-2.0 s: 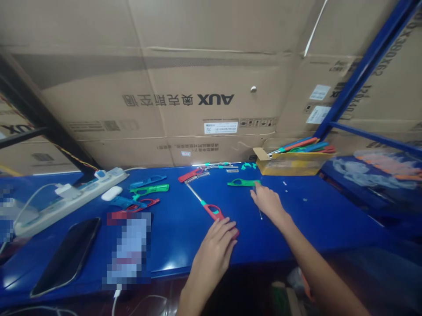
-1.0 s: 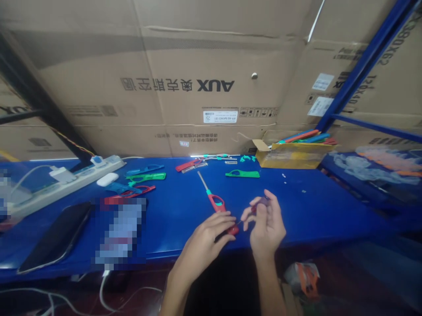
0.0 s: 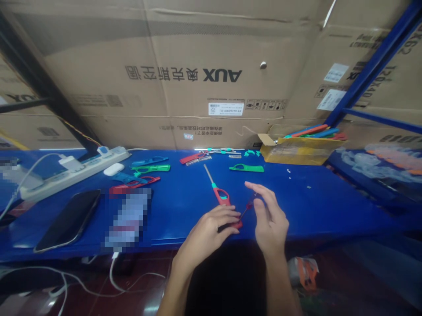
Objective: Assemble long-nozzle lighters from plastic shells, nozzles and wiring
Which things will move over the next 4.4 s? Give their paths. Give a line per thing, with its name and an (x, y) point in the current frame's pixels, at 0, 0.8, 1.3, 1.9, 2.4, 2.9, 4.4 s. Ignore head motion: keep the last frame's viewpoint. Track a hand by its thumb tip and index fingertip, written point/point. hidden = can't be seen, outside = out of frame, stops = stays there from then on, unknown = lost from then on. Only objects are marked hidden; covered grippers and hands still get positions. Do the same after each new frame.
right hand: (256, 201)/(248, 189) (254, 201)/(253, 188) (250, 207)/(243, 192) (250, 209)/(247, 198) (250, 211)/(245, 202) (254, 205)/(243, 194) (247, 203)/(233, 187)

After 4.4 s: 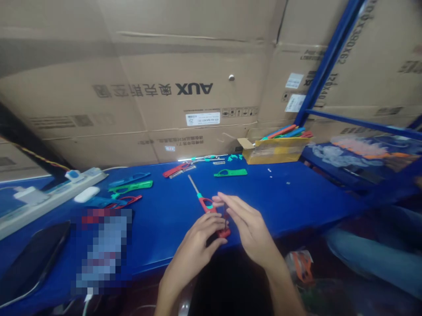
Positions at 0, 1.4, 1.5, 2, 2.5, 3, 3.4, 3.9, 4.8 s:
red long-nozzle lighter: (207, 206) (190, 222) (188, 221) (188, 222) (196, 216) (199, 217) (216, 196) (225, 203) (265, 199)
small screwdriver: (227, 218) (228, 217) (228, 217) (228, 215) (233, 190) (237, 197) stops
left hand: (228, 239)/(232, 229) (231, 245)/(232, 230) (231, 244)/(233, 229) (231, 243)/(230, 237) (232, 247)/(231, 223) (182, 211)/(189, 208) (185, 210)/(193, 214) (200, 213)/(207, 221) (203, 214)/(210, 221)
right hand: (229, 210)/(213, 196) (234, 222)/(219, 214) (237, 221)/(223, 211) (223, 219)/(222, 214) (231, 190)/(230, 188) (207, 226)/(208, 211) (217, 205)/(218, 204) (222, 204)/(222, 210) (260, 203)/(263, 215)

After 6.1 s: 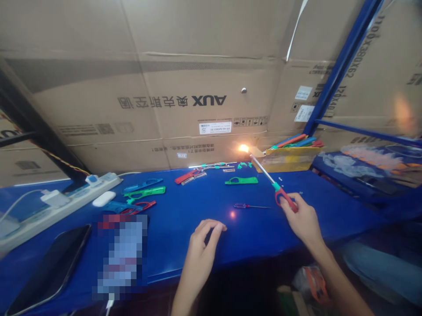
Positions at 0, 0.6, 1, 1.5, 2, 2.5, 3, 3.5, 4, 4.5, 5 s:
red long-nozzle lighter: (282, 195) (283, 193) (302, 141) (280, 144) hidden hidden hidden hidden hidden hidden hidden
green lighter shell half: (242, 181) (242, 181) (242, 181) (242, 181) (233, 181) (231, 180) (239, 177) (236, 177) (240, 183) (257, 184) (257, 184)
green lighter shell half: (147, 191) (147, 191) (147, 191) (147, 191) (147, 191) (147, 191) (138, 197) (179, 168) (227, 192) stops
left hand: (221, 224)/(227, 232) (221, 224)/(227, 231) (223, 224)/(228, 233) (224, 223)/(229, 230) (190, 163)/(189, 165) (186, 177)/(186, 178) (172, 186)/(166, 183) (182, 172)/(182, 172) (235, 198)/(229, 188) (224, 186)/(221, 188) (223, 186)/(221, 187)
right hand: (280, 198)/(283, 201) (282, 197)/(283, 204) (310, 143)/(311, 146) (284, 139)/(281, 136) (232, 172)/(229, 173) (231, 181)/(227, 175) (234, 179)/(232, 174) (234, 179)/(232, 175) (233, 173)/(232, 171) (231, 177)/(229, 173) (231, 173)/(230, 174)

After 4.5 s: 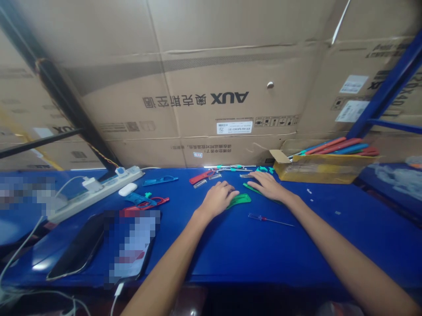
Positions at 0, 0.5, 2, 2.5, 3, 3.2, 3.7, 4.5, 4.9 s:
metal nozzle with teal collar and wires: (228, 169) (233, 169) (224, 168) (231, 181) (225, 187) (218, 186) (225, 192) (225, 190) (225, 185)
left hand: (238, 192)/(235, 192) (237, 192)/(235, 192) (232, 172)/(230, 169) (234, 182)/(234, 167) (225, 190)/(231, 186) (218, 188)/(221, 187) (223, 193)/(225, 193) (221, 189)/(222, 190) (220, 186)/(222, 186)
right hand: (248, 182)/(246, 177) (249, 178)/(247, 178) (234, 185)/(231, 182) (236, 184)/(233, 183) (235, 194)/(230, 178) (240, 204)/(235, 183) (245, 200)/(244, 192) (241, 194)/(239, 191) (241, 191)/(239, 192)

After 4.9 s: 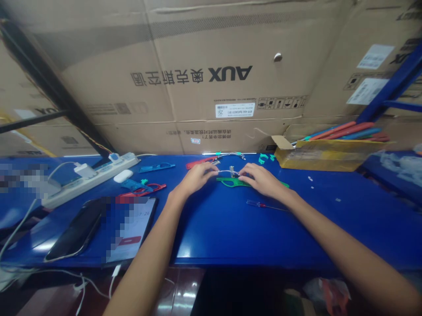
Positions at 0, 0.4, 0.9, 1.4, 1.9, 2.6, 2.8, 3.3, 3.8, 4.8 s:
metal nozzle with teal collar and wires: (223, 171) (222, 177) (221, 179) stops
left hand: (218, 173)/(219, 173) (220, 179)/(221, 179) (218, 180)/(220, 180) (217, 181)/(219, 181) (217, 181)/(219, 181) (217, 181)/(219, 181) (217, 181)/(219, 181) (217, 182)/(219, 181) (217, 182)/(219, 182) (223, 186)/(227, 181)

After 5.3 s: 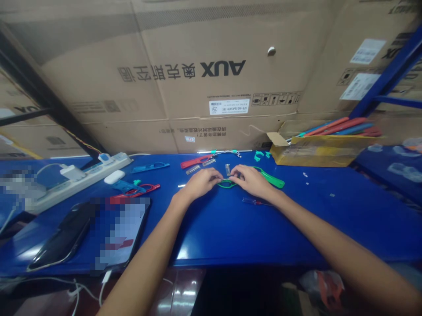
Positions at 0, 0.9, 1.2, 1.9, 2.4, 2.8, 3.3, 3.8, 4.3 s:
green lighter shell half: (226, 183) (229, 184) (229, 184) (231, 187) (233, 185) (232, 186) (229, 186) (233, 184) (237, 183)
metal nozzle with teal collar and wires: (182, 185) (188, 187) (187, 186) (186, 184) (223, 183) (224, 182) (221, 183) (187, 188) (187, 190)
right hand: (230, 178)/(231, 178) (233, 177)/(233, 178) (233, 177)/(233, 181) (238, 181)/(236, 184) (239, 182)/(238, 184) (236, 179)/(235, 182) (229, 179)/(231, 180) (232, 172)/(232, 177) (240, 164)/(242, 170)

